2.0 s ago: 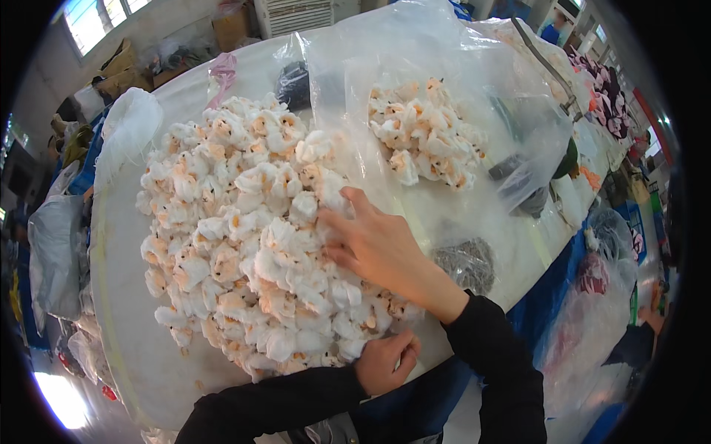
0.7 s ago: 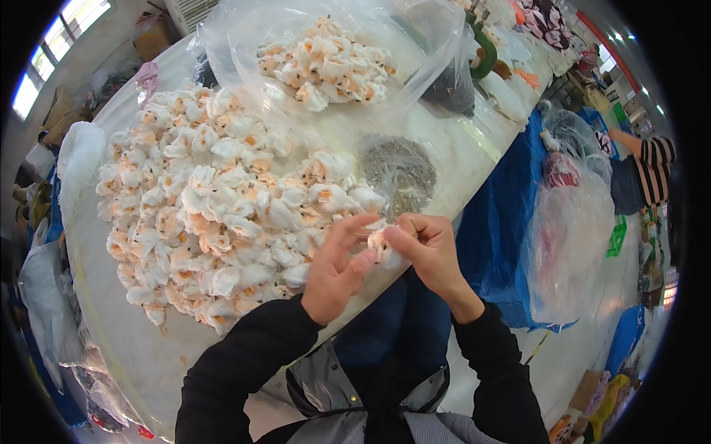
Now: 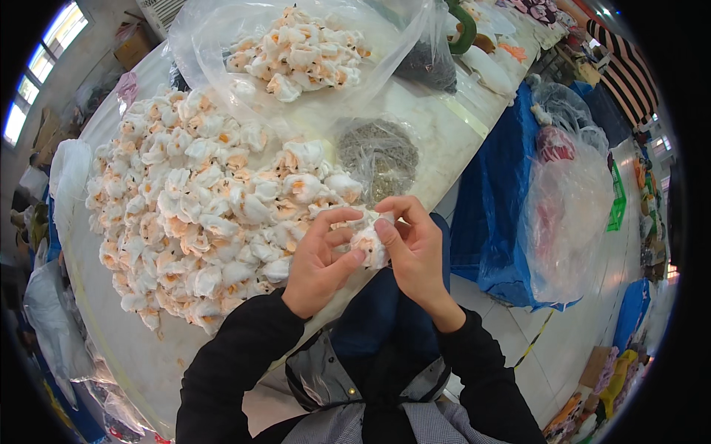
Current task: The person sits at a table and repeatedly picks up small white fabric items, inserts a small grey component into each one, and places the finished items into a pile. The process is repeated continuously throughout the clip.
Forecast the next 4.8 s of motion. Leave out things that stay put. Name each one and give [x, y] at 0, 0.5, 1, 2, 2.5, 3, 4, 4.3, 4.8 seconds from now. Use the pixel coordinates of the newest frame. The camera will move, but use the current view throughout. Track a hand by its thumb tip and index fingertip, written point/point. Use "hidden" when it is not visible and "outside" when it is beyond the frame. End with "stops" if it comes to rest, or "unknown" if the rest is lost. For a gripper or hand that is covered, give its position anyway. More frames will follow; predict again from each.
white and peach fabric toy piece: [368, 241] [361, 248] [354, 244] [348, 264] [341, 259] [341, 258] [349, 258] [356, 265] [357, 271]
left hand: [362, 252]/[356, 215] [358, 253]/[367, 237] [359, 255]/[361, 235] [359, 262]/[357, 259] [354, 255]/[350, 253] [356, 253]/[351, 251] [358, 256]/[354, 251] [367, 264]/[365, 258] [369, 268]/[365, 262]
right hand: [377, 222]/[378, 210] [370, 227]/[372, 218] [366, 248]/[372, 243] [386, 219]/[391, 218] [379, 181]/[381, 178] [375, 175]/[379, 173] [370, 252]/[372, 243] [376, 261]/[378, 257] [372, 263]/[374, 259]

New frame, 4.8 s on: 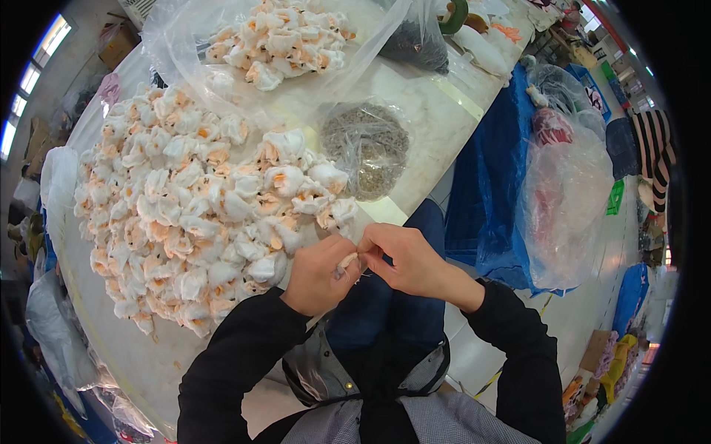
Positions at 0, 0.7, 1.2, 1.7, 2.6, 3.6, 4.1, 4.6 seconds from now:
white and peach fabric toy piece: [348, 264] [361, 233] [350, 234] [345, 236] [343, 268] [335, 252] [348, 254] [345, 248]
left hand: [360, 261]/[356, 254] [356, 261]/[346, 213] [349, 255]/[344, 214] [345, 251]/[348, 225] [356, 265]/[358, 243] [336, 252]/[341, 241] [347, 254]/[350, 242] [346, 246]/[351, 236]
right hand: [363, 256]/[365, 251] [380, 233]/[380, 235] [366, 230]/[368, 235] [359, 248]/[365, 241] [360, 255]/[363, 250] [378, 222]/[387, 190] [387, 181]/[388, 165] [375, 175]/[378, 172]

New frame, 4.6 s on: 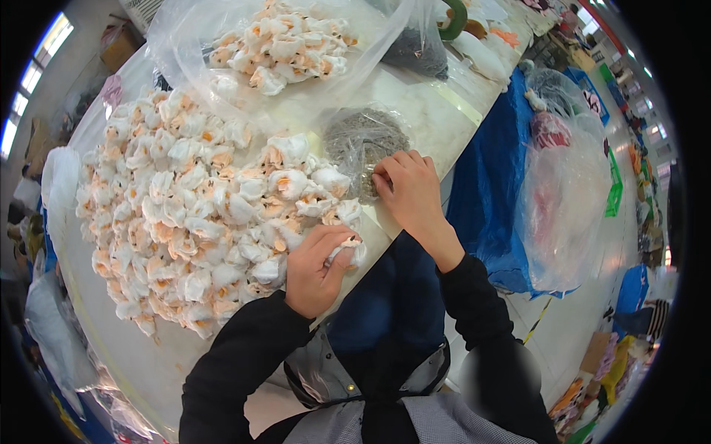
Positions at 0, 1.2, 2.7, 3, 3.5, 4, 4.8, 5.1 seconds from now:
small clear bag of grey washers: [366, 148] [366, 148] [366, 148] [366, 148] [364, 147] [380, 154] stops
right hand: [377, 180]/[380, 177] [377, 184]/[383, 182] [363, 171]/[362, 165] [363, 167]/[362, 161] [381, 114]/[384, 111] [407, 128]/[410, 123] [382, 181]/[384, 176] [376, 180]/[379, 175]

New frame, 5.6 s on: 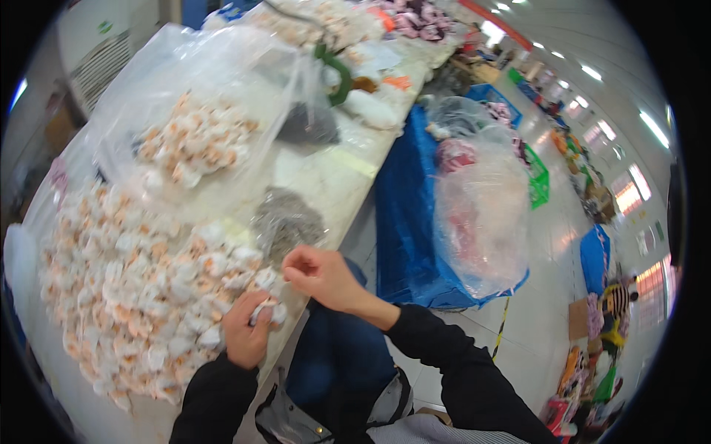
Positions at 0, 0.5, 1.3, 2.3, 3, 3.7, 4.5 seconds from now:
white and peach fabric toy piece: [270, 312] [273, 311] [273, 314] [276, 314] [276, 308] [277, 310] [226, 106]
right hand: [289, 271]/[288, 268] [288, 294]/[284, 293] [290, 309]/[292, 302] [286, 310]/[290, 303] [299, 311]/[298, 306] [297, 312]/[298, 303] [263, 131]/[270, 112]

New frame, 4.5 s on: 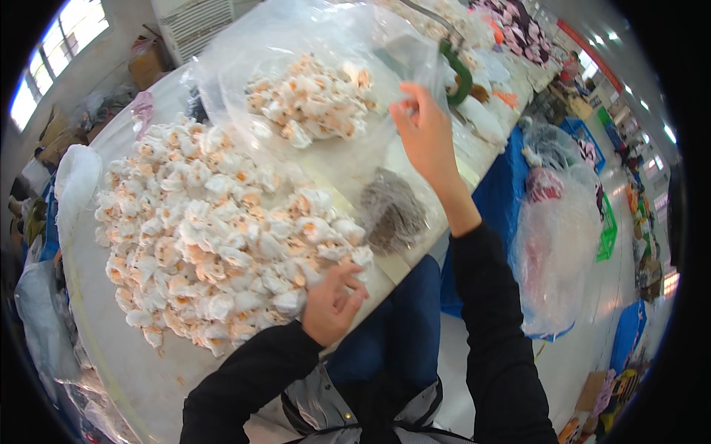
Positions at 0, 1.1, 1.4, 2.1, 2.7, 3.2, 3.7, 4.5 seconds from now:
white and peach fabric toy piece: [349, 231] [379, 243] [379, 276] [390, 292] [387, 293] [366, 275] [364, 291] [356, 294]
left hand: [359, 294]/[358, 269] [366, 295]/[364, 266] [369, 296]/[362, 260] [383, 297]/[378, 272] [385, 298]/[385, 274] [371, 290]/[357, 276] [375, 293]/[380, 274] [364, 294]/[362, 287]
right hand: [393, 113]/[402, 98] [392, 245]/[391, 245] [389, 283]/[387, 284] [403, 277]/[400, 279] [404, 264]/[401, 268] [388, 288]/[394, 288] [379, 287]/[382, 288] [397, 236]/[399, 232]

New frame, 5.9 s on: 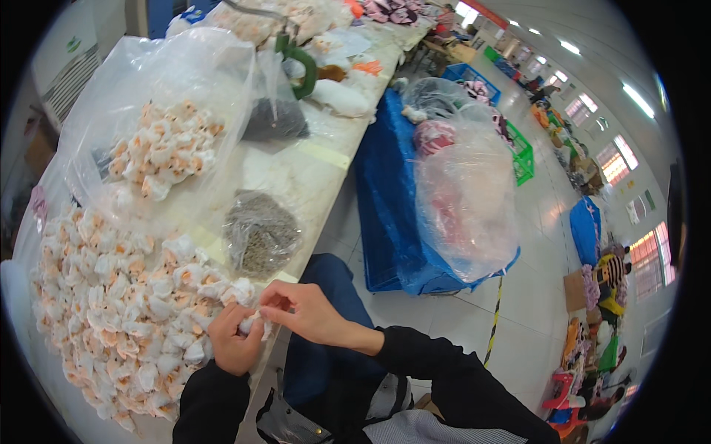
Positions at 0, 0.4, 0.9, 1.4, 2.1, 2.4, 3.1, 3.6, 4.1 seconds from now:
white and peach fabric toy piece: [254, 324] [261, 327] [260, 329] [260, 328] [263, 309] [265, 308] [268, 327] [264, 326] [250, 314]
left hand: [259, 319]/[253, 315] [262, 323]/[255, 319] [261, 325]/[255, 322] [262, 325]/[259, 320] [271, 323]/[261, 309] [269, 320]/[259, 305] [283, 328]/[278, 313] [273, 322]/[272, 314] [258, 315]/[254, 306]
right hand: [265, 311]/[263, 304] [272, 318]/[275, 311] [268, 319]/[275, 313] [269, 321]/[273, 313] [280, 319]/[281, 309] [284, 314]/[285, 306] [278, 323]/[281, 318] [276, 319]/[279, 315] [266, 279]/[269, 275]

